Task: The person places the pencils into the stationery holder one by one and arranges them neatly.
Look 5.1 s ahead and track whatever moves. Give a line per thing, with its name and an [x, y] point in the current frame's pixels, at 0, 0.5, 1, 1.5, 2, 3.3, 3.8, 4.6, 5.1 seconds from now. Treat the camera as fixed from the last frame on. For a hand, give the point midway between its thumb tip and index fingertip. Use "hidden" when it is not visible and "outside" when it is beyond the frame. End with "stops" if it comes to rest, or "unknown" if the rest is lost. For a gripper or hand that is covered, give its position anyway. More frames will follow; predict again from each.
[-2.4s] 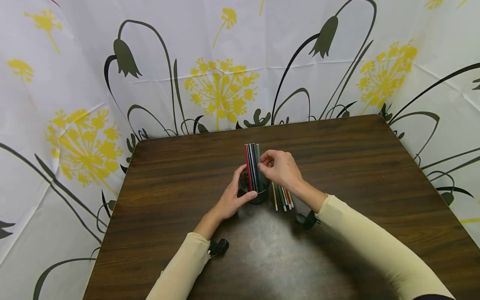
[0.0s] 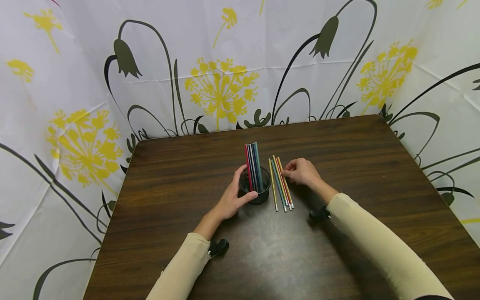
orange-yellow pencil: [286, 182] [290, 184] [296, 185] [288, 168] [267, 158] [250, 172] [249, 169] stops
right hand: [274, 172] [277, 173] [282, 173] [277, 155] [259, 153] [242, 174] [240, 171] [238, 166] [238, 165]

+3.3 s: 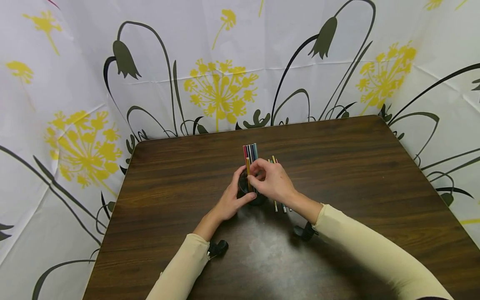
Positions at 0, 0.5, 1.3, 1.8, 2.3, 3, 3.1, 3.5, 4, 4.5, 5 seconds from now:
red pencil: [283, 186] [283, 186] [283, 186] [283, 186] [283, 186] [283, 186] [283, 186] [284, 185] [286, 186] [291, 187] [291, 177]
right hand: [241, 175] [239, 171] [237, 166] [237, 166] [238, 167] [270, 157] [272, 162] [272, 172] [273, 173] [276, 175] [279, 164]

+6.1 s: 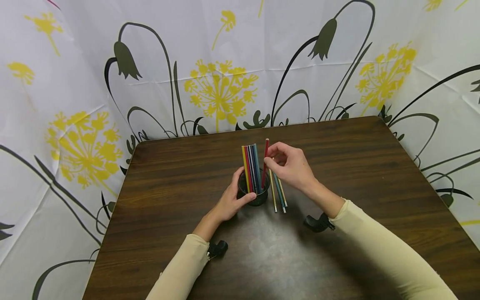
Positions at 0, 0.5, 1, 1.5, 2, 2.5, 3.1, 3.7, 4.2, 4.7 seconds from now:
red pencil: [265, 163] [261, 170] [260, 171] [258, 169] [257, 168] stops
right hand: [257, 158] [252, 167] [251, 169] [250, 166] [248, 163] [248, 162] [248, 163] [252, 161] [268, 167] [269, 174]

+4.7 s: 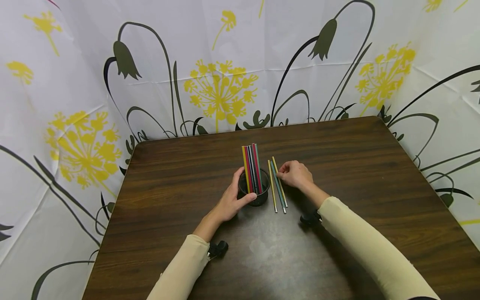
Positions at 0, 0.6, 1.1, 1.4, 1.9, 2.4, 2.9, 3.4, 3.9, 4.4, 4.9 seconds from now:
yellow pencil: [280, 182] [288, 187] [293, 183] [290, 166] [265, 159] [255, 171] stops
right hand: [269, 174] [275, 178] [280, 173] [277, 157] [257, 156] [248, 171] stops

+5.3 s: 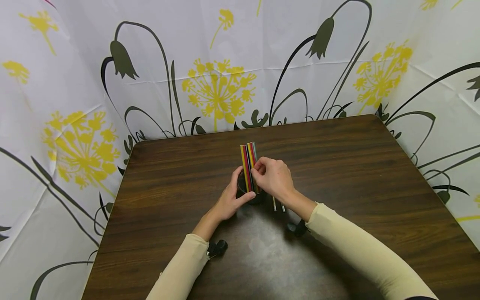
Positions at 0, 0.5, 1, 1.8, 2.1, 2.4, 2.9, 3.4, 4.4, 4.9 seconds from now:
teal pencil: [283, 207] [283, 207] [277, 186] [283, 188] [285, 186] [283, 169] [269, 152] [255, 166] [250, 170] [250, 168]
right hand: [245, 170] [262, 159] [266, 176] [271, 179] [272, 176] [271, 160] [260, 146] [245, 165] [241, 171] [241, 169]

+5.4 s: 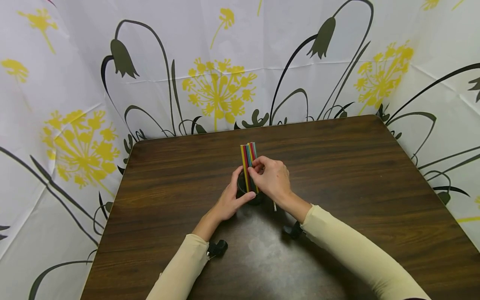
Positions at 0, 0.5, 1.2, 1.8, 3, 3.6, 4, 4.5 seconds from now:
yellow pencil: [275, 206] [275, 206] [275, 206] [275, 206] [274, 184] [283, 167] [278, 147] [257, 163]
right hand: [242, 167] [242, 168] [242, 169] [259, 158] [263, 175] [273, 157] [269, 140] [247, 159]

